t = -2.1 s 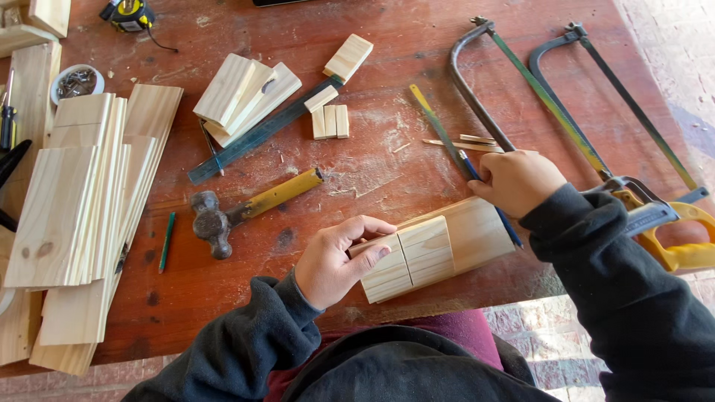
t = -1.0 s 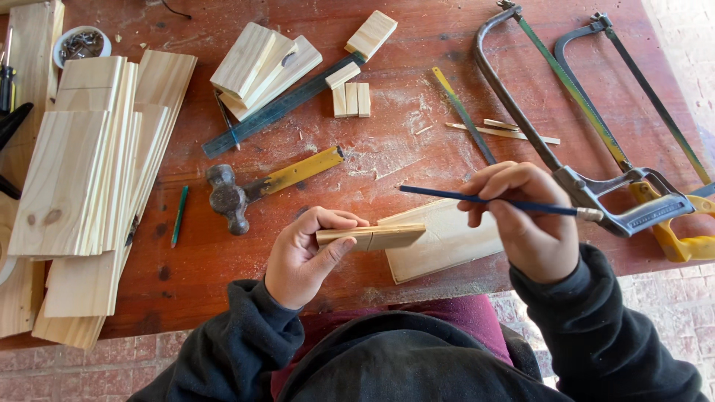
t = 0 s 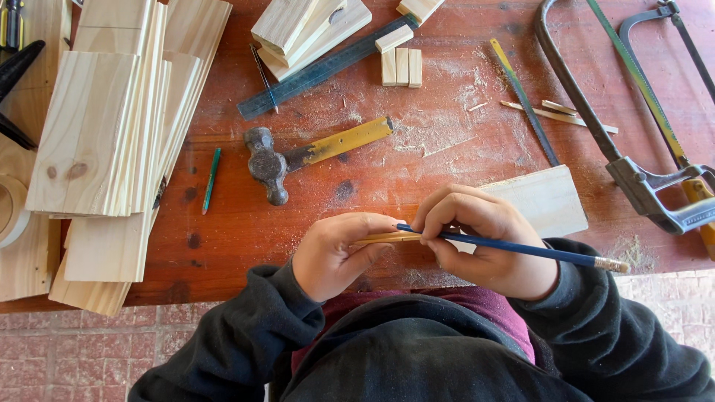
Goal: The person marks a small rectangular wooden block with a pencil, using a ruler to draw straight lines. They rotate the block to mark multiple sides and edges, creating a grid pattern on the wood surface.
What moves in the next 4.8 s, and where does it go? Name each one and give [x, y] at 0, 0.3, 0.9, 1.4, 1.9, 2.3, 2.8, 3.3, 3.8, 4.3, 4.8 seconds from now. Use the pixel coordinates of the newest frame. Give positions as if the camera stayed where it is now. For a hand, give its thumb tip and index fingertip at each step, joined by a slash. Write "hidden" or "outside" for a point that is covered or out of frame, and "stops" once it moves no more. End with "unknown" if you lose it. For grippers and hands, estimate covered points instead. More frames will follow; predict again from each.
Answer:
small rectangular wooden block: [393, 237] [387, 240] [390, 241] [394, 244] [396, 249] [402, 249] stops
long blue pencil with eraser: [512, 247] [501, 253] [513, 231] [514, 242] [516, 261] [517, 263] [516, 267] [521, 273] [526, 282] stops
left hand: [388, 243]/[399, 228] [377, 247]/[389, 231] [382, 252]/[389, 234] [385, 257]/[393, 239] [395, 274]/[401, 250] [398, 277]/[404, 253] [399, 279]/[405, 253] [399, 278]/[405, 254] [398, 278]/[405, 254] [396, 282]/[405, 256] [399, 286]/[407, 261]
right hand: [427, 237]/[428, 239] [418, 243]/[419, 246] [425, 241]/[425, 240] [425, 252]/[427, 253] [439, 267]/[443, 270] [450, 278]/[447, 272] [451, 280]/[448, 277] [451, 278]/[450, 279] [452, 276]/[449, 278] [453, 284]/[448, 283] [454, 281]/[452, 286]

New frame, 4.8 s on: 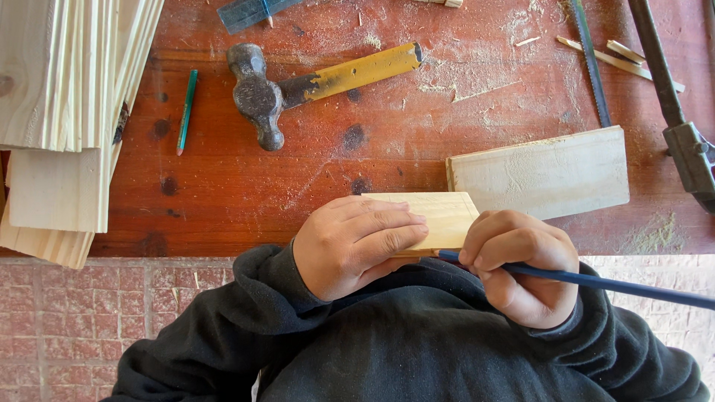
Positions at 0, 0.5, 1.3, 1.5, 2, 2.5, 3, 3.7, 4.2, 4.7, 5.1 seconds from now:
small rectangular wooden block: [422, 221] [424, 221] [421, 222] [423, 227] [534, 189] [518, 193] [533, 197] [525, 192] [517, 189] stops
long blue pencil with eraser: [579, 279] [575, 285] [573, 275] [595, 278] outside outside outside outside [695, 195] [687, 190] [683, 192]
left hand: [411, 260]/[425, 233] [411, 261]/[425, 233] [407, 255]/[423, 237] [405, 256]/[426, 245] [527, 217]/[532, 216] [485, 235]/[516, 149] [505, 206]/[526, 180] [503, 206]/[525, 177] [498, 188]/[503, 158] stops
right hand: [486, 266]/[481, 271] [486, 271]/[478, 269] [487, 274]/[477, 276] [515, 271]/[509, 276] outside/[691, 195] [699, 200]/[649, 199] [669, 166]/[647, 165] [635, 165]/[606, 159] [608, 137]/[593, 128] [592, 130]/[580, 127] [590, 131]/[579, 125]

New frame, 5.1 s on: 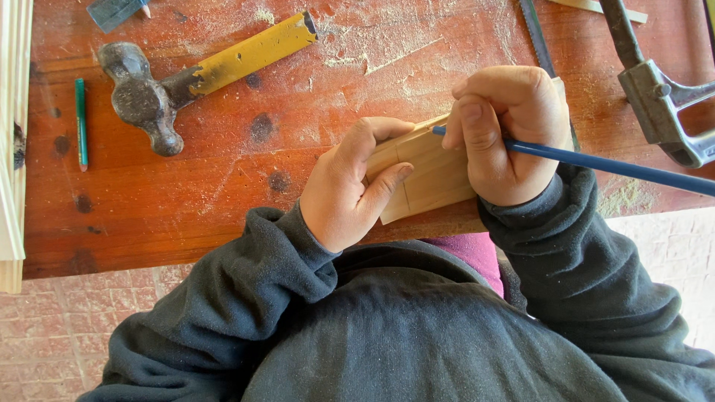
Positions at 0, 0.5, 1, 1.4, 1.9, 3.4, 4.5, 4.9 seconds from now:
small rectangular wooden block: [422, 170] [428, 166] [420, 163] [392, 154] [415, 151] [424, 155] stops
long blue pencil with eraser: [581, 160] [604, 168] [615, 207] [603, 221] [532, 247] [506, 230] [645, 245] [597, 169]
translucent teal ruler: [117, 11] [117, 11] [117, 11] [117, 11] [117, 11] outside [437, 170] [420, 142]
wide pale wooden board: [467, 154] [467, 154] [467, 154] [456, 146] [430, 149] stops
left hand: [406, 165]/[406, 132] [405, 166]/[406, 135] [421, 223]/[408, 118] [385, 215]/[386, 113] [408, 213]/[409, 112] outside [439, 211]/[415, 127] [424, 212]/[416, 130]
right hand: [472, 97]/[470, 89] [521, 97]/[479, 142] [574, 133]/[560, 118] [565, 154]/[548, 140] [490, 182]/[483, 166] [467, 170]/[454, 166] [607, 189]/[516, 171] [476, 154]/[484, 181]

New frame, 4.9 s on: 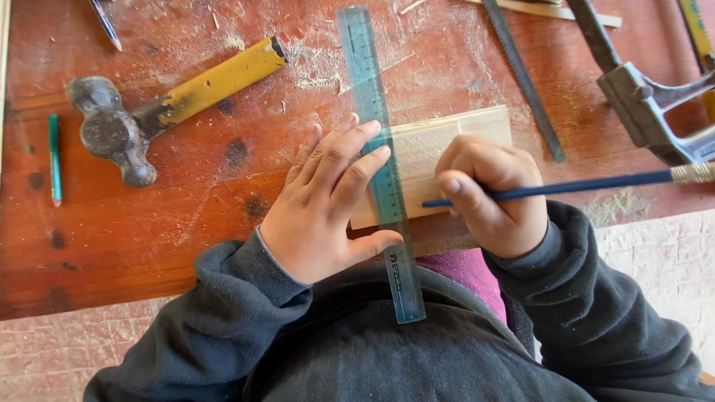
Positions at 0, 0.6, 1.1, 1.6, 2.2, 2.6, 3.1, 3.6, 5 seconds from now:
long blue pencil with eraser: [570, 186] [536, 216] [533, 232] [516, 128] [516, 149] [523, 151] [533, 159] [527, 206] [521, 187]
translucent teal ruler: [382, 168] [373, 143] [372, 141] [373, 138] [371, 146] [373, 150] [373, 147] [376, 146] [368, 155]
right hand: [443, 176]/[458, 202] [424, 212]/[440, 217] [419, 217]/[438, 219] [429, 84]/[427, 135] [410, 93]/[419, 140] [410, 97]/[419, 144] [428, 118]/[436, 167] [417, 200]/[432, 216] [412, 166]/[419, 186]

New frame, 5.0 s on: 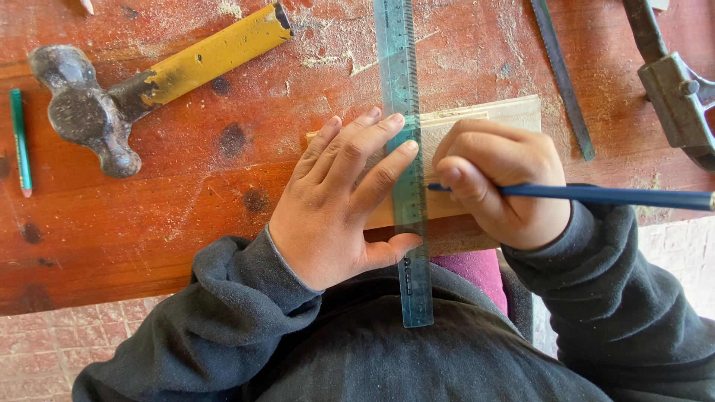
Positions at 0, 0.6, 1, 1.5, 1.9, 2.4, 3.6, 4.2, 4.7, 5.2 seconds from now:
small rectangular wooden block: [425, 171] [425, 171] [425, 171] [425, 171] [425, 171] [425, 171] [425, 171] [422, 172] [438, 174] [445, 221]
long blue pencil with eraser: [575, 194] [567, 175] [578, 199] [579, 220] [571, 190] [567, 157] [570, 185] [523, 240] [564, 278] [625, 344]
translucent teal ruler: [404, 154] [405, 154] [403, 151] [403, 154] [403, 153] [403, 154] [406, 172] [377, 164] [344, 122] [260, 123]
left hand: [424, 235]/[416, 150] [420, 237]/[413, 147] [424, 237]/[413, 148] [422, 235]/[413, 150] [426, 239]/[412, 149] [423, 238]/[411, 149] [418, 239]/[412, 152] [394, 224]/[371, 132] [367, 201]/[330, 115] [257, 180]/[246, 116]
right hand: [447, 165]/[447, 184] [439, 103]/[445, 127] [440, 161]/[441, 178] [448, 213]/[452, 222] [428, 192]/[460, 209] [420, 157]/[463, 184] [433, 137]/[450, 162] [455, 257]/[466, 120] [474, 216]/[470, 178] [506, 283]/[486, 222]

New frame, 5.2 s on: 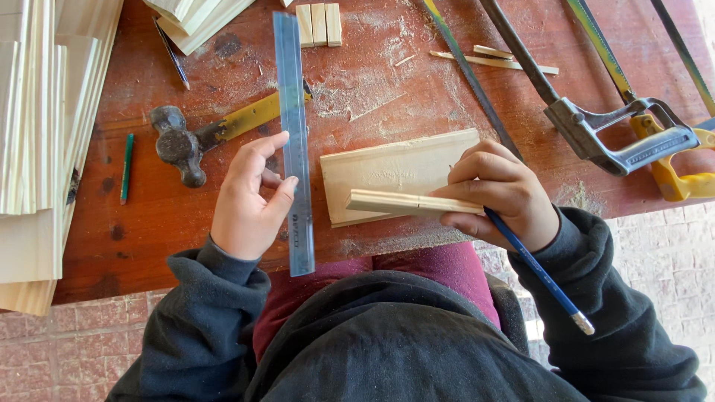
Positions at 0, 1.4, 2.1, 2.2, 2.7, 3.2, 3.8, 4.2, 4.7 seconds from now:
small rectangular wooden block: [416, 204] [416, 228] [414, 213] [419, 218] [413, 234] [414, 235] [405, 230] [399, 233] [402, 238]
long blue pencil with eraser: [527, 257] [505, 252] [560, 266] [549, 279] [523, 290] [522, 294] [547, 306] [530, 304] [537, 315]
translucent teal ruler: [294, 143] [392, 152] [332, 115] [282, 110] [361, 178] [373, 176] [372, 179] [309, 156] [255, 140]
left hand: [289, 181]/[286, 138] [386, 226]/[383, 199] [339, 195]/[346, 186] [322, 186]/[327, 177] [361, 231]/[366, 184] [393, 264]/[381, 184] [398, 257]/[392, 189] [331, 213]/[351, 194] [274, 187]/[248, 144]
right hand: [449, 224]/[436, 193] [406, 212]/[426, 205] [444, 222]/[444, 208] [441, 226]/[442, 213] [433, 241]/[422, 219] [432, 241]/[422, 219] [459, 258]/[422, 233] [414, 235]/[394, 220] [422, 249]/[401, 243]

